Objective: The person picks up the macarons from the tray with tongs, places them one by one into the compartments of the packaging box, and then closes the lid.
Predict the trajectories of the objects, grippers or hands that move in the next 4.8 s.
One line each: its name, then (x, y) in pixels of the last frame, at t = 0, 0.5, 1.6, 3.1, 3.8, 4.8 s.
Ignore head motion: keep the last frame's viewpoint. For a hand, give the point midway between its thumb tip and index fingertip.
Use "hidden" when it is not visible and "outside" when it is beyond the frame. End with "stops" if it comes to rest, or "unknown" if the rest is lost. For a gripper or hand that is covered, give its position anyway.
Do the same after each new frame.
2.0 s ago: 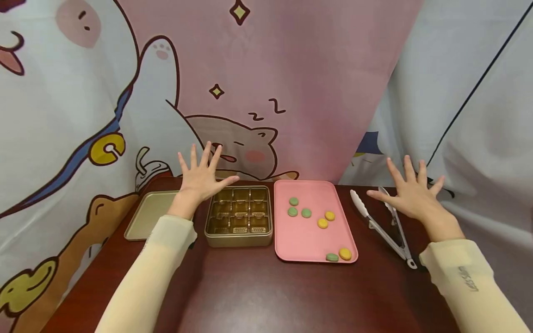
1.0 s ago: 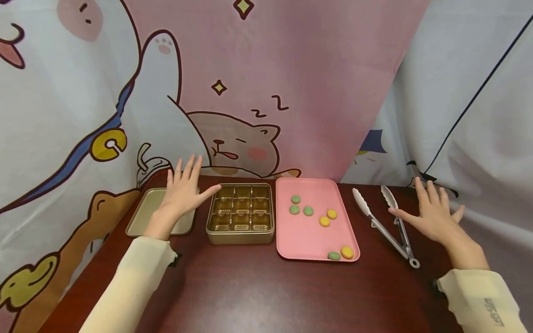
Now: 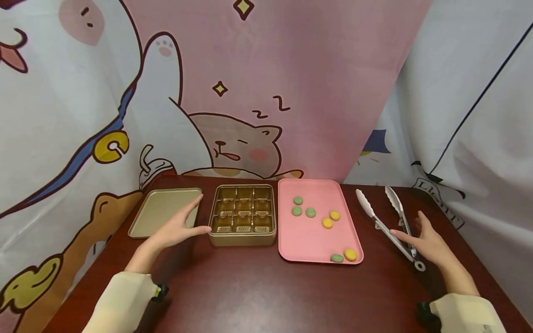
metal tongs with white tips: (395, 228) (395, 228) (389, 225) (390, 222) (390, 221) (380, 229)
left hand: (212, 212) (217, 226) (222, 217) stops
right hand: (415, 220) (409, 228) (402, 225) (402, 223) (403, 223) (393, 232)

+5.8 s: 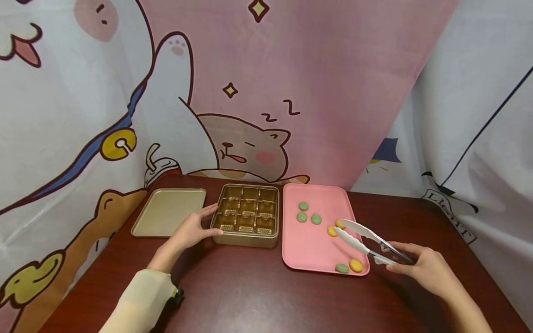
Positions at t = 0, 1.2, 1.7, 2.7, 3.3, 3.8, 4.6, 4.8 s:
metal tongs with white tips: (381, 251) (373, 251) (374, 251) (369, 251) (363, 251) (359, 247) (333, 239) (325, 238)
yellow macaron: (332, 231) (332, 233) (330, 231) (325, 229) (318, 228) (313, 226) (288, 222) (279, 222)
right hand: (394, 256) (389, 257) (389, 257) (384, 258) (377, 255) (371, 252) (348, 242) (339, 241)

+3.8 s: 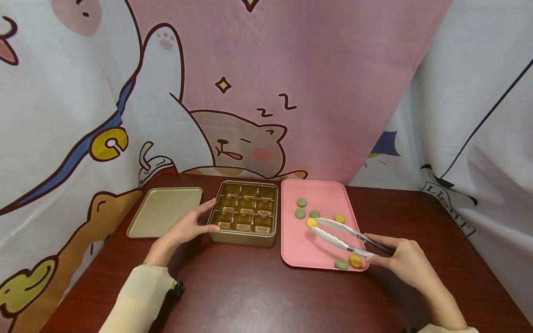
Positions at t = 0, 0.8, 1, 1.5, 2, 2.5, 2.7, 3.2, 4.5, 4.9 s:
metal tongs with white tips: (358, 243) (332, 237) (323, 235) (315, 234) (315, 233) (326, 228) (331, 228) (341, 229) (348, 230) (349, 229)
yellow macaron: (311, 223) (286, 220) (277, 220) (269, 220) (261, 231) stops
right hand: (371, 249) (347, 239) (338, 238) (328, 236) (329, 236) (340, 231) (344, 231) (355, 232) (362, 236) (363, 236)

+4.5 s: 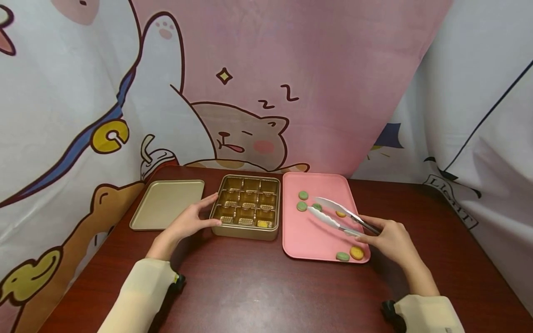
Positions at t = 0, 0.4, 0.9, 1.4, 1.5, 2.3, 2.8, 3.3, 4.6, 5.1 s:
metal tongs with white tips: (350, 223) (351, 223) (350, 223) (350, 223) (350, 222) (339, 220) (323, 217) (310, 214) (318, 212) (327, 209)
green macaron: (316, 208) (316, 208) (316, 207) (317, 206) (317, 206) (303, 203) (287, 200) (275, 200) (265, 209) hidden
right hand: (364, 229) (365, 229) (365, 229) (366, 229) (366, 228) (353, 225) (337, 221) (325, 218) (332, 215) (342, 213)

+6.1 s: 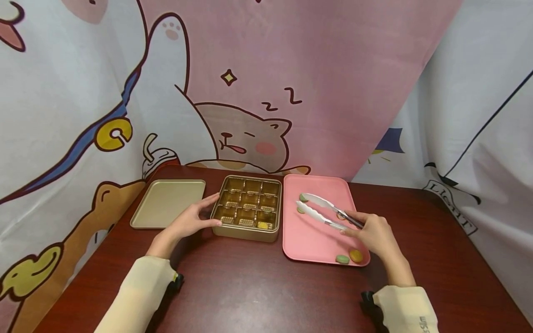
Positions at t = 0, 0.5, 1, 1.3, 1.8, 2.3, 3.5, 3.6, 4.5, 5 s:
metal tongs with white tips: (336, 217) (335, 222) (335, 223) (335, 223) (334, 221) (330, 217) (310, 206) (309, 205) (306, 203) (315, 203)
green macaron: (301, 209) (301, 209) (303, 208) (304, 208) (302, 203) (299, 198) (278, 187) (277, 188) (273, 194) (271, 197)
right hand: (350, 222) (350, 227) (350, 229) (351, 228) (349, 227) (345, 221) (324, 208) (322, 208) (316, 207) (327, 205)

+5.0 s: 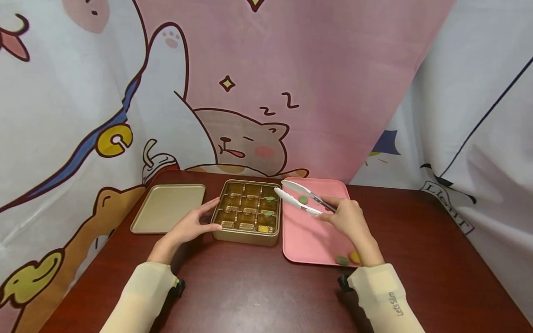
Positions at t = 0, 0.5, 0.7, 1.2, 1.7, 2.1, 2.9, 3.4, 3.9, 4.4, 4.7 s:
metal tongs with white tips: (314, 204) (325, 204) (330, 207) (334, 212) (332, 212) (330, 213) (332, 214) (329, 213) (322, 211) (314, 208) (308, 207)
green macaron: (303, 200) (303, 200) (303, 200) (303, 200) (303, 200) (304, 201) (304, 201) (300, 199) (293, 196) (283, 191) (276, 189)
right hand: (325, 207) (339, 208) (344, 210) (347, 217) (345, 219) (344, 218) (346, 220) (344, 219) (337, 215) (328, 211) (321, 209)

